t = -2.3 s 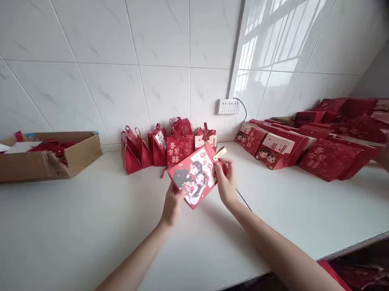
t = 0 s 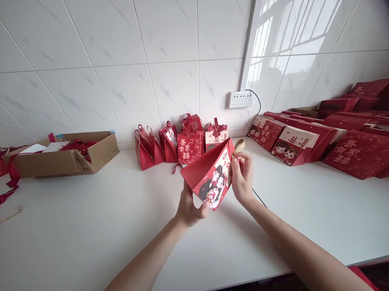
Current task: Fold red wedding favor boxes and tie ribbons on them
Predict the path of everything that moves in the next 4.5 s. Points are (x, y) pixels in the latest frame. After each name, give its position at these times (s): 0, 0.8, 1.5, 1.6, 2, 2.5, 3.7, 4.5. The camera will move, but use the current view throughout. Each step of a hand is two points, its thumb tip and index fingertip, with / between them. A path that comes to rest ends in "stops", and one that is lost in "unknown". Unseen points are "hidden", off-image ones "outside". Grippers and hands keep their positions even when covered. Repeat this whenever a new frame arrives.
red favor box with cartoon couple and gold loop: (210, 175) (201, 169) (203, 169) (204, 170) (203, 173) (204, 175) (225, 180) (226, 183)
left hand: (212, 200)/(205, 176) (188, 176)/(191, 168) (184, 164)/(184, 172) (185, 165)/(183, 173) (185, 165)/(184, 172) (197, 209)/(190, 163) (217, 202)/(206, 175) (219, 203)/(208, 176)
right hand: (234, 159)/(234, 159) (223, 161)/(227, 153) (225, 163)/(231, 172) (224, 165)/(231, 172) (224, 165)/(225, 170) (231, 161)/(225, 165) (223, 166)/(221, 173) (227, 165)/(226, 176)

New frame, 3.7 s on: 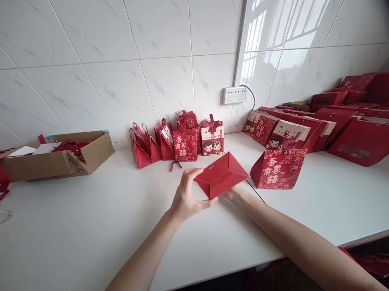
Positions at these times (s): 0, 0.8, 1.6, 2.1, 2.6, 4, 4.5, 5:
red favor box with cartoon couple and gold loop: (221, 175) (222, 178) (221, 176) (220, 175) (195, 167) (210, 168) (204, 167) (196, 171)
left hand: (214, 196)/(202, 171) (216, 198)/(204, 172) (215, 198)/(202, 171) (215, 198)/(201, 170) (176, 164)/(186, 167) (212, 189)/(199, 167) (203, 189)/(194, 170) (201, 180)/(192, 162)
right hand: (219, 162)/(217, 169) (222, 160)/(222, 172) (222, 160)/(218, 170) (218, 162)/(216, 171) (216, 160)/(223, 167) (218, 159)/(219, 159) (219, 159)/(220, 158) (211, 160)/(208, 164)

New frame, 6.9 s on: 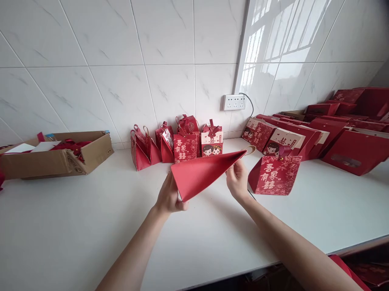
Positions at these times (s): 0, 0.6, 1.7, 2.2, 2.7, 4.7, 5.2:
red favor box with cartoon couple and gold loop: (201, 174) (204, 171) (198, 178) (198, 163) (204, 167) hidden hidden
right hand: (228, 160)/(224, 164) (202, 185)/(203, 183) (222, 164)/(221, 162) (215, 161)/(211, 167) (205, 173)/(205, 178) unknown

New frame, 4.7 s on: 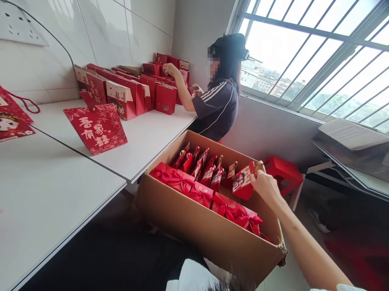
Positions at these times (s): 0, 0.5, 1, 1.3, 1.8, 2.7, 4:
red favor box with cartoon couple and gold loop: (244, 181) (234, 185) (225, 190) hidden hidden hidden hidden
red floral favor box with gold characters and red loop: (97, 129) (97, 129) (97, 129) (97, 129) outside outside outside

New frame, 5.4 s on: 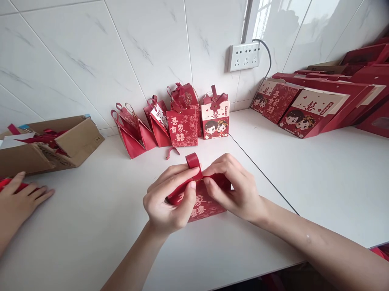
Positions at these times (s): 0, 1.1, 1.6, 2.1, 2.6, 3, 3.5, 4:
red floral favor box with gold characters and red loop: (202, 198) (201, 198) (201, 200) (214, 172) (232, 146) (234, 141) stops
red favor box with ribbon bow and gold rope handle: hidden (114, 169) (114, 169) (114, 169) (175, 171) (197, 191) (199, 190) (199, 184)
left hand: (191, 180)/(202, 168) (195, 180)/(202, 169) (192, 181)/(203, 169) (160, 162)/(143, 140) (179, 174)/(153, 142) (164, 152)/(169, 158) (180, 162)/(172, 177) (177, 163)/(168, 178)
right hand: (207, 179)/(204, 180) (205, 178)/(210, 180) (206, 181)/(211, 182) (227, 149)/(232, 152) (242, 129)/(252, 120) (209, 150)/(215, 165) (208, 154)/(220, 167) (209, 156)/(215, 164)

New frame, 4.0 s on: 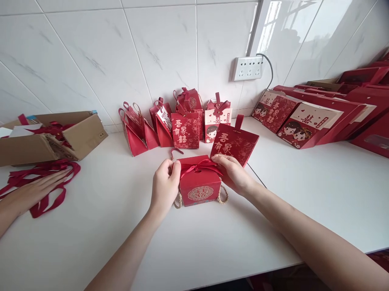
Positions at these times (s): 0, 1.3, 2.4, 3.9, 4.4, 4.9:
red favor box with ribbon bow and gold rope handle: (199, 183) (195, 185) (195, 185) (191, 162) (188, 159) (189, 159)
left hand: (179, 162)/(170, 176) (125, 157)/(126, 178) (185, 199)/(187, 212) (198, 186)/(197, 196) (197, 185)/(193, 190) (197, 186)/(194, 190)
right hand: (210, 158)/(215, 166) (213, 183)/(221, 188) (208, 177)/(223, 185) (199, 174)/(198, 186) (195, 171)/(193, 181) (195, 174)/(195, 183)

